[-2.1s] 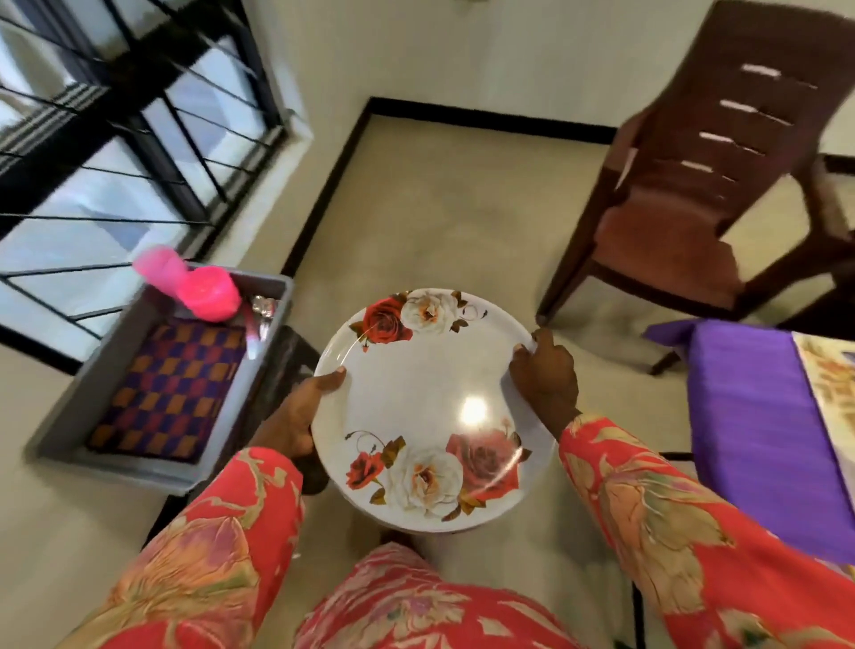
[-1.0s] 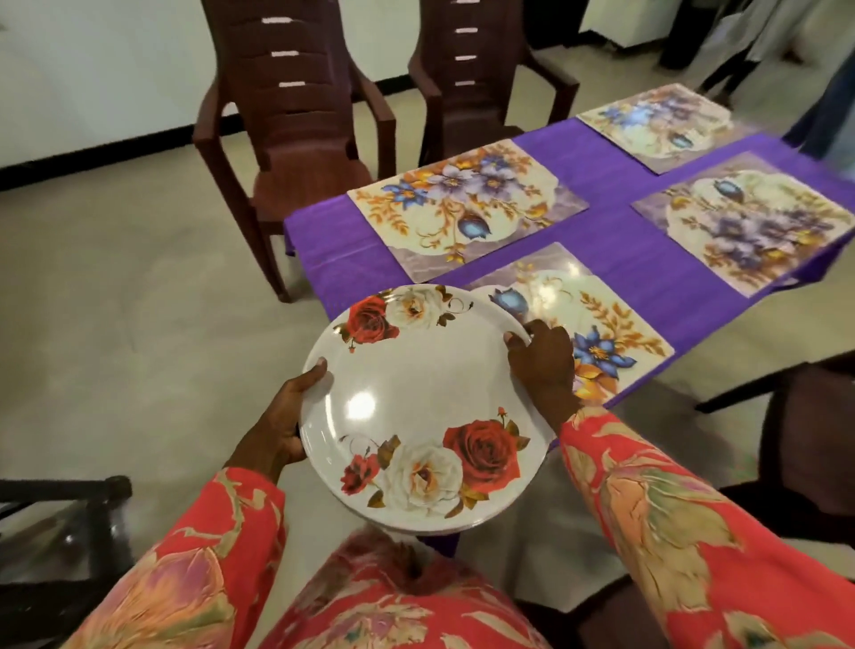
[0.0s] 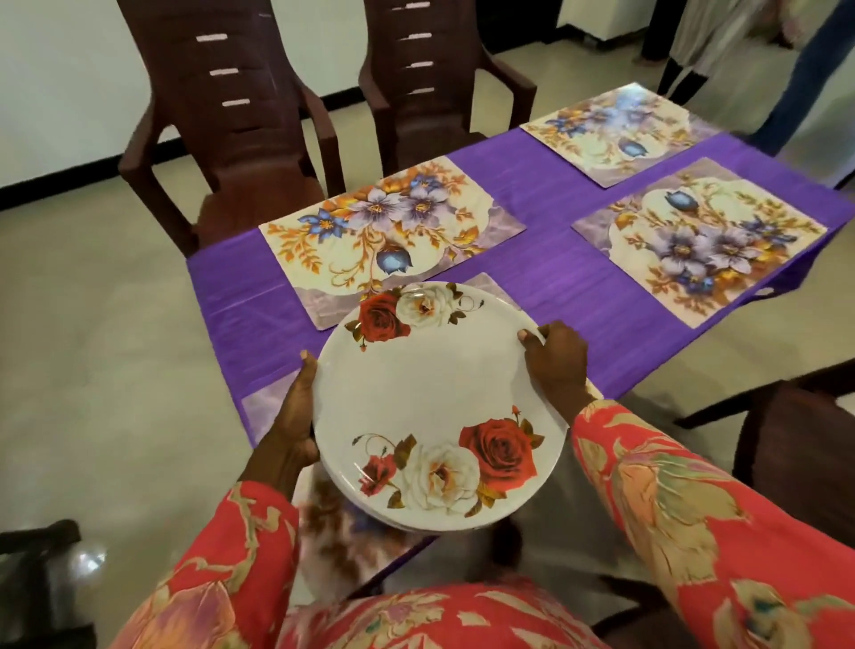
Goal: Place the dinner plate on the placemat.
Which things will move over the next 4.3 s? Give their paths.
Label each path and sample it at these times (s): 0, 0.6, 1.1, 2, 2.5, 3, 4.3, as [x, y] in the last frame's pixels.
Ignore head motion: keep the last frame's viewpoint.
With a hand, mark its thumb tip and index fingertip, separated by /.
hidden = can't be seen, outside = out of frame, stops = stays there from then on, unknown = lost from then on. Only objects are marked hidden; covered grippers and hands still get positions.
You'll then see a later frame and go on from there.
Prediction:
white dinner plate with roses: [440, 404] [524, 365] [535, 342] [609, 272] [668, 266] [661, 266] [654, 230]
white dinner plate with roses: hidden hidden [549, 352] [563, 297] [548, 289] [534, 281] [567, 294]
left hand: [317, 353]/[367, 366] [431, 331]/[468, 341] [463, 305]/[486, 312] [519, 295]/[538, 297] unknown
right hand: [524, 330]/[539, 336] [612, 277]/[619, 283] [633, 253]/[638, 257] [696, 177]/[688, 186] [763, 194]/[760, 204] [750, 202]/[755, 207] [555, 210]/[554, 215]

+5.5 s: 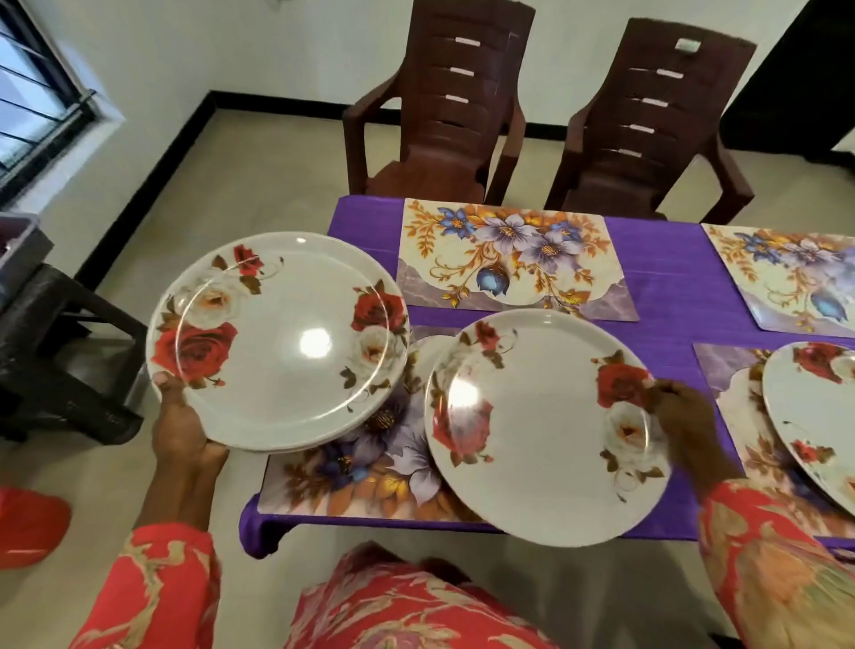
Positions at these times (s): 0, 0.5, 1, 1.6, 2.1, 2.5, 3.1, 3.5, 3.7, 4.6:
white dinner plate with roses: [548, 427] [442, 436] [445, 433] [451, 440] [455, 331] stops
white dinner plate with roses: [277, 340] [306, 320] [328, 321] [365, 325] [333, 327] [231, 313] [188, 270] [235, 191] [265, 166] [384, 125]
left hand: [164, 360]/[196, 358] [194, 359]/[232, 347] [207, 356]/[249, 346] [247, 348]/[283, 348] [205, 311]/[257, 326] [96, 270]/[160, 294] [76, 236]/[115, 239] [146, 147]/[184, 158] [185, 114]/[221, 142] [369, 73]/[379, 94]
right hand: [637, 386]/[635, 394] [536, 381]/[534, 382] [535, 374]/[537, 375] [537, 371]/[546, 366] [427, 250]/[420, 261] [330, 275]/[329, 279] [282, 239]/[279, 246] [313, 179]/[312, 179] [338, 157]/[338, 164] [436, 138]/[428, 158]

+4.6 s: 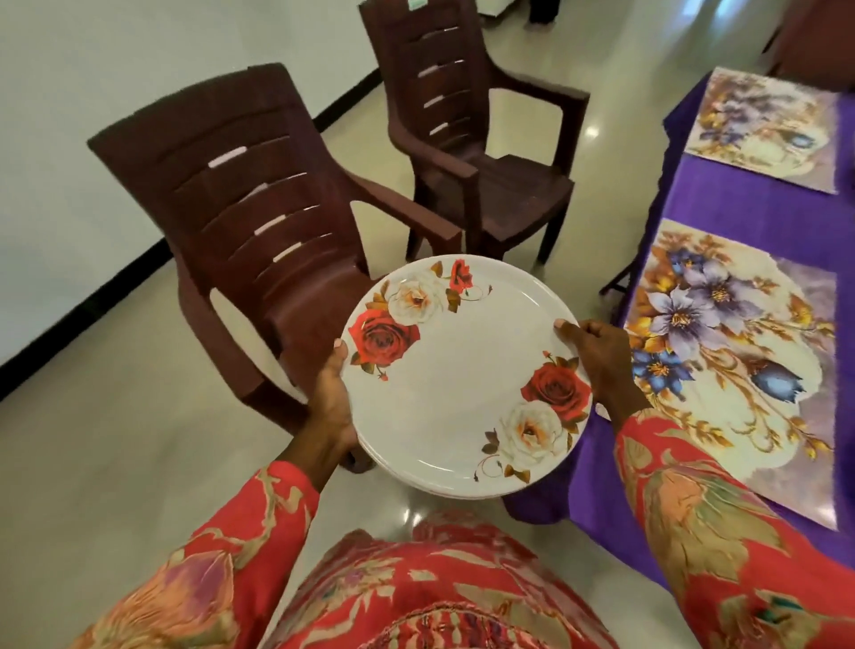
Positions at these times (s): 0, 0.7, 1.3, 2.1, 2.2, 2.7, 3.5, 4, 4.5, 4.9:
white dinner plate with roses: [465, 375] [546, 306] [617, 311] [730, 324] [726, 339] [685, 369] [709, 376] [701, 379] [709, 384] [709, 384]
white dinner plate with roses: hidden hidden [600, 267] [732, 169] [739, 168] [781, 162] [810, 177] [833, 182] [821, 184] [811, 175]
left hand: [345, 340]/[393, 348] [471, 217]/[507, 234] [561, 194]/[582, 231] [698, 134]/[695, 171] [699, 132]/[698, 169] [724, 131]/[722, 161] [744, 138]/[737, 171] [769, 149]/[771, 182] [771, 157]/[773, 186] [778, 145]/[775, 179]
right hand: [554, 323]/[568, 351] [651, 277]/[660, 285] [747, 320]/[750, 332] [837, 370]/[831, 366] [819, 391]/[818, 387] [752, 428]/[747, 427] [770, 434]/[757, 457] [752, 431]/[744, 452] [854, 414]/[824, 431] outside

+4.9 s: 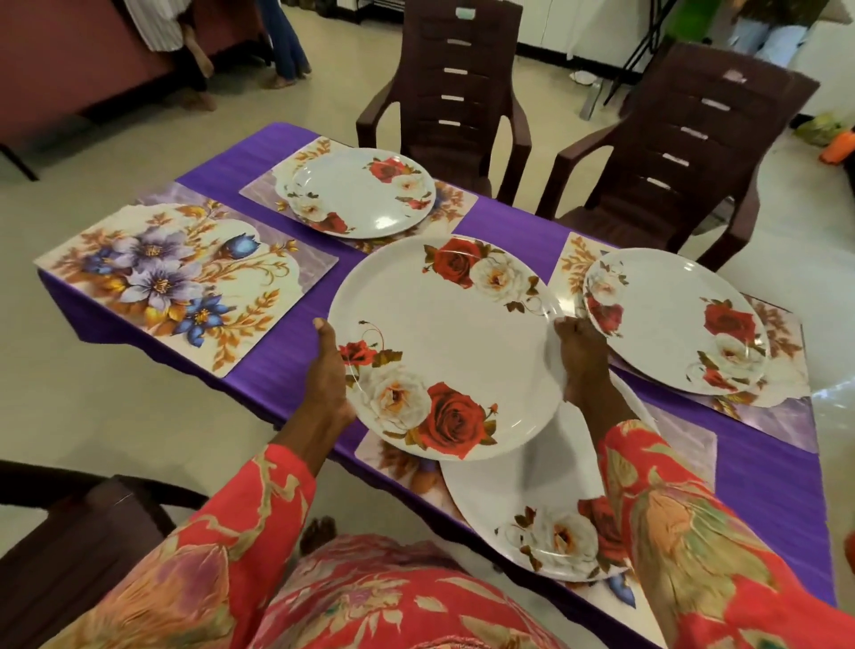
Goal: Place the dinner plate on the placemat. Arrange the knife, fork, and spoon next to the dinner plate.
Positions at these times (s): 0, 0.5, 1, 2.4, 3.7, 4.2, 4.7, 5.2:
white dinner plate with roses: [448, 347] [369, 314] [259, 304] [237, 301] [219, 283] [219, 283] hidden hidden
left hand: [325, 320]/[366, 335] [233, 251]/[265, 268] [118, 233]/[130, 246] [102, 235]/[103, 240] [314, 217]/[323, 229] [512, 329]/[518, 335] [733, 460]/[696, 454] outside
right hand: [557, 316]/[553, 317] [446, 287]/[442, 296] [314, 261]/[316, 271] [266, 265]/[283, 270] [373, 282]/[370, 299] [574, 399]/[575, 405] [787, 574]/[765, 581] outside

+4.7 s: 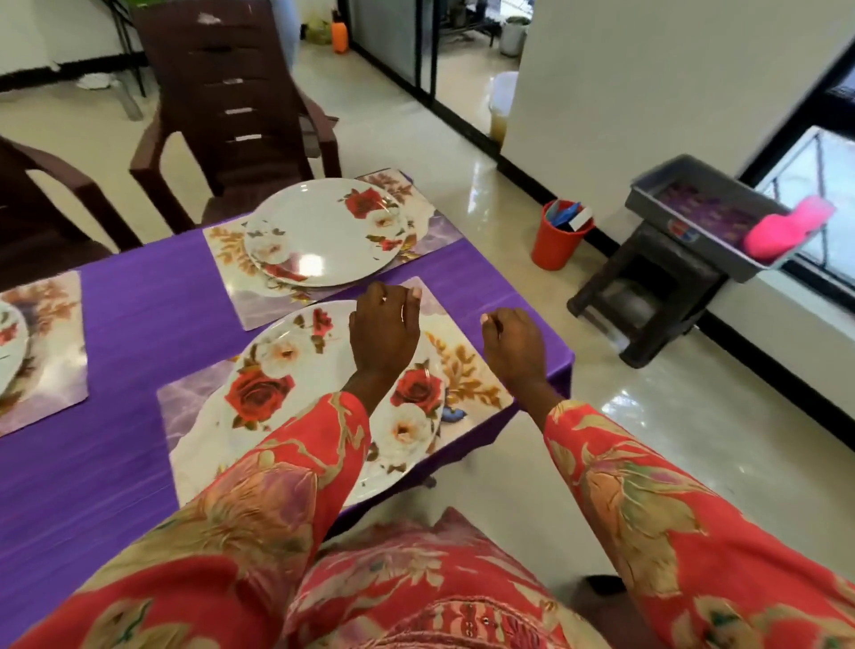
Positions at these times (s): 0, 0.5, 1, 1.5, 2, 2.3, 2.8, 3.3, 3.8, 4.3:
bunch of steel table knives: hidden hidden hidden hidden [718, 252] [718, 252] [718, 252] [718, 252] [712, 250] [734, 202]
left hand: [411, 289]/[402, 303] [600, 279]/[584, 278] [699, 248]/[679, 252] [750, 214]/[734, 218] [779, 183]/[769, 181] [769, 182]/[760, 183] [725, 210]/[718, 215] [707, 236]/[701, 241] [709, 230]/[705, 232] [741, 198]/[740, 201]
right hand: [487, 315]/[488, 328] [647, 330]/[644, 339] [759, 288]/[751, 302] [797, 254]/[791, 263] [799, 212]/[794, 222] [788, 214]/[783, 223] [747, 229]/[744, 242] [734, 253]/[732, 262] [730, 252]/[727, 263] [730, 208]/[726, 206]

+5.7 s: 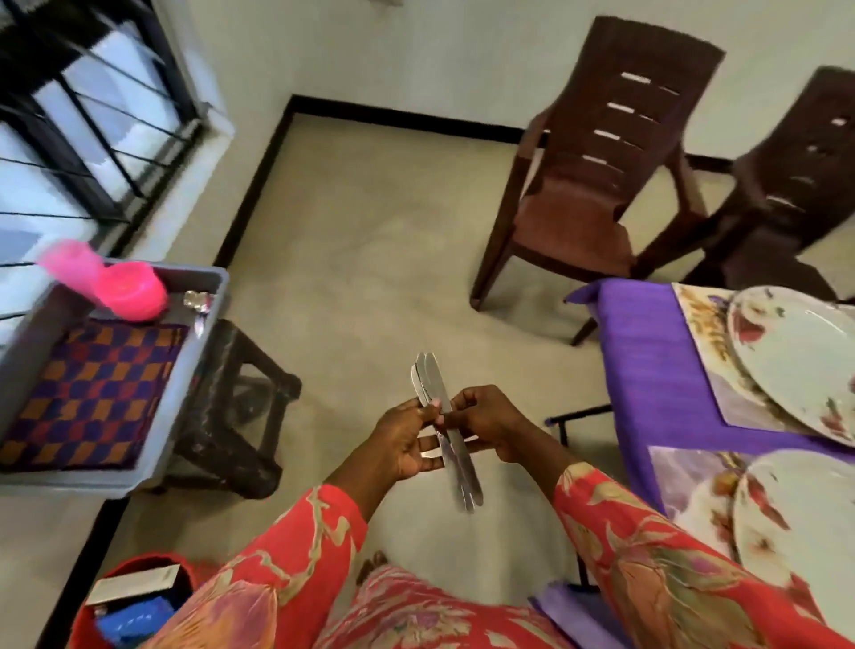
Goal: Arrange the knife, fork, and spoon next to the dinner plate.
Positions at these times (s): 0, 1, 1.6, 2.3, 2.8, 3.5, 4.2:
bunch of steel table knives: [446, 431] outside outside outside outside outside outside
left hand: [442, 412]/[449, 405] outside outside outside outside outside outside
right hand: [435, 423]/[450, 415] outside outside outside outside outside outside

